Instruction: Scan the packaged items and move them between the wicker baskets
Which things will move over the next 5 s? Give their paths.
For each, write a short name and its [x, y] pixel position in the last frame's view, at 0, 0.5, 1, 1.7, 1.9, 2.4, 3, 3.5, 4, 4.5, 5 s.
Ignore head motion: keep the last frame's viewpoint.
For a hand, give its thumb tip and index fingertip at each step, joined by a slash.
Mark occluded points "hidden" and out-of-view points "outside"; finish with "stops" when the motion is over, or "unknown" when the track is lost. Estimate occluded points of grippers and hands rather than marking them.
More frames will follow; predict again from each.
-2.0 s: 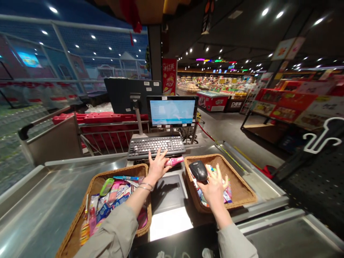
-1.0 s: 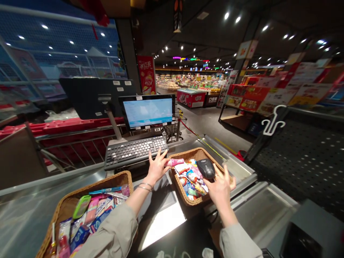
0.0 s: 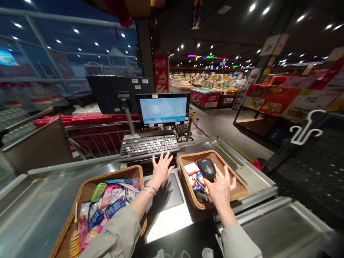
black handheld barcode scanner: [206, 169] [184, 165] [167, 167] [154, 173] [153, 174] [149, 175] [150, 174] [152, 173] stops
left hand: [173, 166]/[174, 157] [150, 170]/[149, 162] [128, 184]/[127, 174] [103, 204]/[103, 192] [101, 208]/[98, 195] [97, 228]/[93, 208] [96, 253]/[98, 229] [107, 226]/[109, 208] [118, 215]/[116, 204] [109, 203]/[110, 209] [115, 202]/[114, 200]
right hand: [205, 174]/[208, 170] [183, 171]/[185, 167] [168, 174]/[169, 172] [155, 179]/[157, 178] [154, 180]/[155, 179] [149, 181]/[152, 180] [150, 181]/[152, 179] [153, 179]/[155, 178] stops

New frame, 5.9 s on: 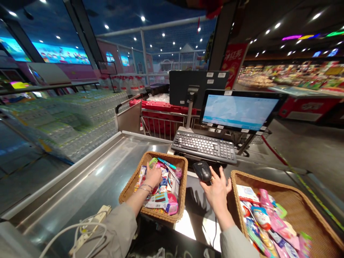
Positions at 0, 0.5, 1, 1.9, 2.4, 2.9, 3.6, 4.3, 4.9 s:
pink and white candy egg: hidden hidden hidden hidden hidden hidden hidden [160, 182] [169, 174]
left hand: [163, 176]/[161, 175] [165, 187]/[158, 174] [164, 186]/[166, 176] [171, 181]/[171, 174] [172, 179]/[163, 174] [170, 185]/[164, 177] [172, 182]/[169, 174] [161, 185]/[162, 178] [167, 175]/[168, 166]
right hand: [204, 179]/[203, 177] [201, 179]/[202, 176] [203, 181]/[203, 178] [205, 183]/[205, 180] [202, 183]/[202, 179] [206, 184]/[206, 179] [207, 185]/[207, 181] [202, 185]/[202, 181] [205, 187]/[205, 183]

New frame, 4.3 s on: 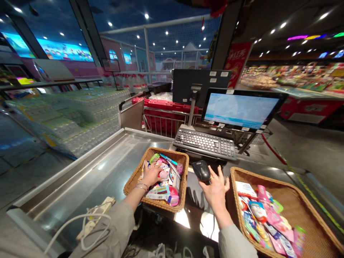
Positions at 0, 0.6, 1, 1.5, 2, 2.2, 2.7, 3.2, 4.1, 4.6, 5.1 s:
black handheld barcode scanner: [201, 171] [204, 172] [205, 172] [207, 174] [209, 175] [209, 175] [208, 175] stops
pink and white candy egg: [163, 174] [171, 166] [180, 160] [189, 159] [194, 160] [194, 160] [194, 160] [194, 159] [192, 155] stops
left hand: [163, 179]/[164, 172] [168, 170]/[170, 161] [178, 165]/[179, 155] [186, 164]/[188, 153] [190, 164]/[192, 154] [191, 164]/[192, 154] [191, 164]/[192, 154] [191, 163]/[192, 153] [190, 159]/[190, 150] stops
right hand: [202, 179]/[202, 175] [206, 180]/[205, 177] [207, 181]/[207, 180] [211, 185]/[210, 182] [214, 187]/[211, 183] [214, 187]/[211, 182] [214, 188]/[211, 183] [214, 189]/[211, 183] [214, 187]/[210, 181] stops

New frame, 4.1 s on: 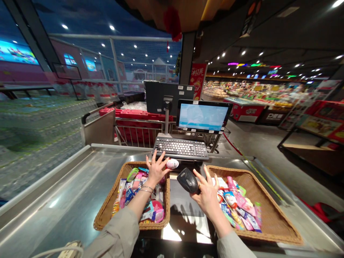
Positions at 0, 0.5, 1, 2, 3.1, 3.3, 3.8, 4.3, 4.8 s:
black handheld barcode scanner: [188, 180] [187, 180] [187, 181] [181, 176] [190, 176] [199, 176] [224, 177] [249, 182] [257, 185]
pink and white candy egg: [173, 163] [172, 163] [172, 163] [171, 158] [174, 157] [180, 158] [196, 162] [215, 171] [227, 195]
left hand: [170, 168]/[169, 159] [170, 168]/[169, 159] [170, 168]/[168, 159] [170, 163]/[165, 155] [174, 162]/[168, 154] [179, 163]/[174, 154] [194, 167]/[190, 157] [210, 176]/[210, 165] [218, 179]/[218, 165]
right hand: [195, 190]/[191, 185] [195, 191]/[190, 185] [194, 189]/[190, 184] [185, 185]/[183, 182] [193, 187]/[193, 182] [200, 185]/[203, 179] [222, 184]/[228, 184] [245, 188]/[249, 193] [253, 191]/[256, 197]

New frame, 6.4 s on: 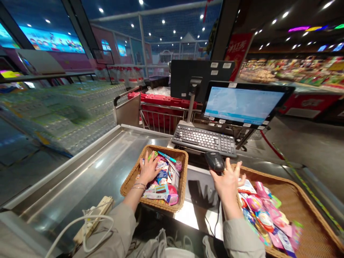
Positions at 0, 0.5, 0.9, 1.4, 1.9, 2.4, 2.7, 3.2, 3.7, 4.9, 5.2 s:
black handheld barcode scanner: [215, 162] [213, 162] [215, 163] [214, 163] [215, 165] [215, 164] [215, 164] [219, 166] [225, 169] [225, 172] [224, 172]
blue and red snack packet: [162, 174] [162, 174] [162, 174] [162, 174] [161, 173] [163, 167] [169, 161] [180, 156] [191, 156] [212, 157] [212, 156]
left hand: [160, 168]/[160, 159] [159, 175]/[157, 170] [157, 179]/[159, 170] [158, 174]/[159, 170] [157, 174]/[157, 171] [160, 168]/[161, 166] [165, 161]/[166, 159] [173, 156]/[175, 154] [185, 156]/[187, 154] [205, 158]/[205, 155] [205, 157]/[205, 155]
right hand: [213, 167]/[215, 169] [211, 167]/[213, 167] [213, 167]/[215, 168] [212, 167]/[214, 167] [213, 169]/[215, 170] [213, 170]/[216, 170] [214, 170]/[216, 171] [218, 171]/[220, 172] [224, 174]/[226, 174] [226, 181]/[227, 181] [225, 181]/[225, 180]

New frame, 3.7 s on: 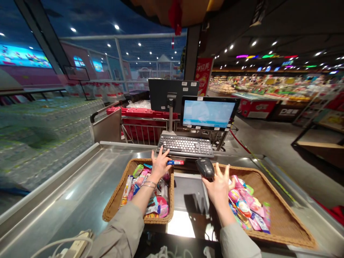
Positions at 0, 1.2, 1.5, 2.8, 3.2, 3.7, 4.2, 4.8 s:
black handheld barcode scanner: [205, 169] [206, 172] [205, 172] [233, 176] [251, 181] [271, 192] [291, 201] [267, 190]
blue and red snack packet: [175, 163] [193, 160] [193, 160] [206, 162] [218, 167] [234, 174] [251, 183] hidden
left hand: [170, 164]/[172, 162] [188, 162]/[188, 160] [188, 162]/[188, 160] [200, 163]/[200, 162] [211, 167]/[212, 165] [225, 173]/[227, 171] [242, 186]/[248, 182] [231, 180]/[235, 170]
right hand: [205, 174]/[207, 174] [208, 180]/[208, 180] [206, 180]/[207, 180] [231, 182]/[236, 183] [249, 187]/[254, 190] [268, 198]/[272, 199] [285, 205]/[288, 208] [264, 195]/[267, 198]

